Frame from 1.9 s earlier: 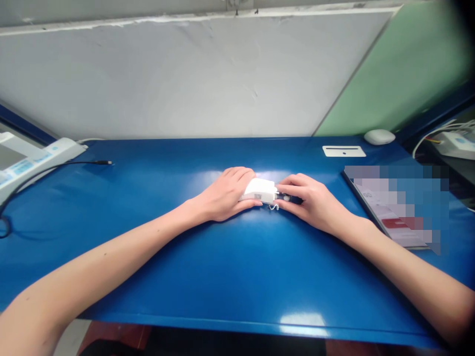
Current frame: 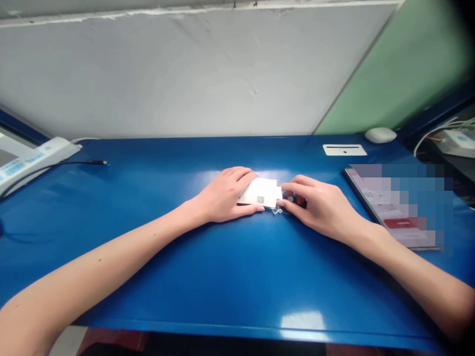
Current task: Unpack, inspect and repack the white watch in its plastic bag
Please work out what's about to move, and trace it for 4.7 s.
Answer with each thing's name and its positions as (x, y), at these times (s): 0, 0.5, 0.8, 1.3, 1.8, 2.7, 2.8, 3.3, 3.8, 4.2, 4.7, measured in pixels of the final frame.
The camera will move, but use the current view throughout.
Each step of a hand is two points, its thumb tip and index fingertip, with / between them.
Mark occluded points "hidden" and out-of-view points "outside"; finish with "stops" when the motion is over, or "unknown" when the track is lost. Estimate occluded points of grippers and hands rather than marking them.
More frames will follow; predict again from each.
white wristwatch: hidden hidden hidden hidden hidden (277, 194) (278, 195) (287, 197) (291, 197) (295, 187) (325, 141)
right hand: (282, 200)/(280, 193) (287, 198)/(283, 189) (289, 197)/(285, 189) (288, 199)/(282, 191) (277, 199)/(275, 185) (277, 199)/(276, 195) (278, 200)/(276, 194) (292, 205)/(292, 198) (283, 208)/(279, 195) (301, 193)/(293, 184) (335, 152)/(335, 136)

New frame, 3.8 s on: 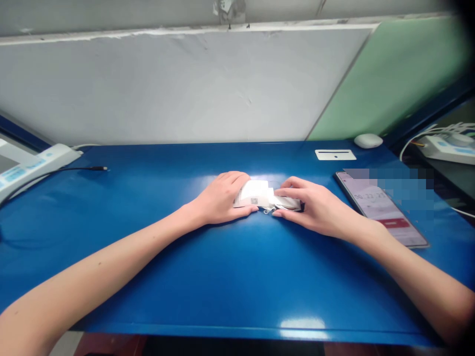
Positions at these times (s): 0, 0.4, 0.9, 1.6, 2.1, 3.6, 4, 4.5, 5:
white wristwatch: (285, 201) (289, 191) (314, 148) (285, 185) (283, 139) (260, 163) (264, 162) (264, 163) (265, 157)
left hand: (255, 209)/(252, 184) (257, 207)/(251, 184) (257, 209)/(252, 182) (268, 201)/(269, 182) (272, 184)/(279, 203) (269, 183)/(284, 198) (270, 184)/(287, 204) (272, 182)/(287, 196) (268, 171)/(285, 182)
right hand: (277, 211)/(273, 198) (294, 197)/(286, 188) (323, 158)/(322, 144) (288, 192)/(283, 177) (266, 139)/(265, 148) (262, 133)/(240, 138) (265, 128)/(241, 134) (269, 129)/(241, 129) (275, 126)/(242, 129)

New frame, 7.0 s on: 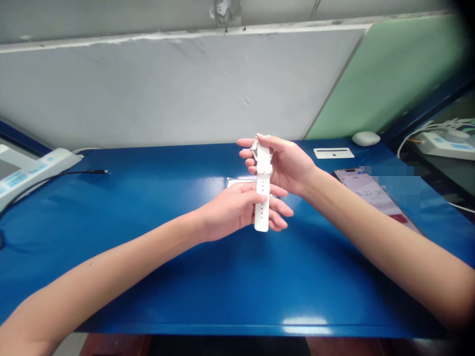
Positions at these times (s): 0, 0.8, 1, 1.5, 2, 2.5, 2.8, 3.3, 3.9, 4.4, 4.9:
white wristwatch: (263, 168) (269, 163) (267, 163) (271, 159) (263, 160) (255, 164) (254, 164) (255, 169) stops
left hand: (276, 196)/(287, 197) (267, 191)/(286, 199) (272, 190)/(286, 201) (270, 186)/(283, 194) (249, 168)/(266, 173) (265, 175)/(270, 174) (271, 182)/(276, 186) (277, 184)/(283, 195) (270, 181)/(278, 196) (272, 183)/(273, 193) (268, 181)/(270, 193)
right hand: (257, 136)/(241, 142) (265, 132)/(252, 137) (263, 134)/(250, 139) (272, 125)/(257, 133) (255, 131)/(250, 143) (248, 137)/(251, 148) (248, 139)/(251, 149) (243, 147)/(231, 149) (246, 149)/(241, 140) (249, 142)/(243, 139) (250, 141)/(242, 140)

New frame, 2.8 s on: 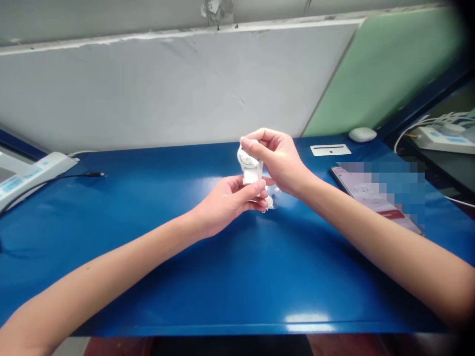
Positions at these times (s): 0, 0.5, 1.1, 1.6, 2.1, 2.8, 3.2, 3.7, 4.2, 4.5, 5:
white wristwatch: (251, 163) (252, 168) (254, 169) (257, 167) (255, 167) (255, 167) (256, 165) (254, 156) (262, 180) (273, 187) (279, 187)
left hand: (268, 181)/(274, 185) (274, 182)/(280, 193) (267, 180)/(275, 195) (269, 182)/(270, 192) (266, 180)/(268, 192) (263, 180)/(265, 187) (266, 178)/(267, 188) (259, 173)/(259, 177) (247, 184)/(257, 174) (253, 194)/(266, 179) (260, 216)/(260, 191)
right hand: (244, 139)/(247, 148) (239, 146)/(227, 149) (242, 148)/(237, 140) (245, 142)/(239, 138) (246, 140)/(238, 139) (246, 142)/(238, 141) (249, 138)/(240, 137) (255, 129)/(243, 128) (269, 180)/(261, 177) (279, 187)/(272, 176) (289, 183)/(281, 176)

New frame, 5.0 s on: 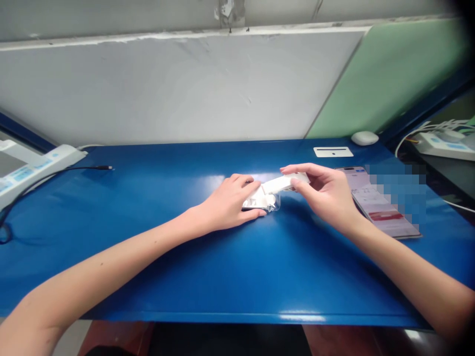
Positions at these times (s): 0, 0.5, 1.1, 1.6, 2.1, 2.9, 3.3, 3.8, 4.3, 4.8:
white wristwatch: (282, 184) (283, 180) (276, 187) (274, 192) (269, 196) (266, 194) hidden hidden hidden hidden
left hand: (263, 212)/(263, 188) (258, 206)/(260, 179) (258, 203)/(258, 179) (259, 204)/(261, 181) (258, 205)/(261, 181) (259, 206)/(258, 183) (259, 204)/(259, 181) (261, 209)/(260, 181) stops
right hand: (293, 180)/(285, 173) (294, 178)/(285, 173) (283, 188)/(276, 181) (279, 193)/(270, 188) (280, 199)/(266, 189) (281, 197)/(276, 196) (268, 217)/(262, 198) (277, 196)/(273, 180) (275, 199)/(268, 190) (272, 207)/(262, 190)

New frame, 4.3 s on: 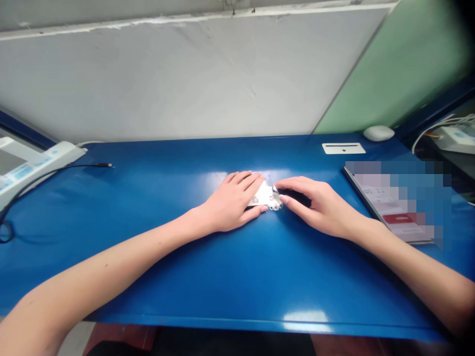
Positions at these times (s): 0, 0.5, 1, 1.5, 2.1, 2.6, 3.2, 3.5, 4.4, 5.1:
left hand: (266, 209)/(266, 180) (265, 209)/(266, 180) (266, 209)/(265, 180) (267, 210)/(266, 180) (267, 209)/(265, 180) (268, 209)/(265, 180) (267, 209)/(265, 180) (268, 209)/(265, 180) (265, 208)/(264, 181) (267, 209)/(254, 177)
right hand: (283, 199)/(274, 189) (280, 208)/(269, 190) (281, 204)/(268, 193) (279, 202)/(268, 189) (279, 201)/(267, 189) (279, 197)/(269, 193) (279, 195)/(270, 192) (277, 193)/(267, 191) (265, 208)/(262, 186) (278, 198)/(265, 184)

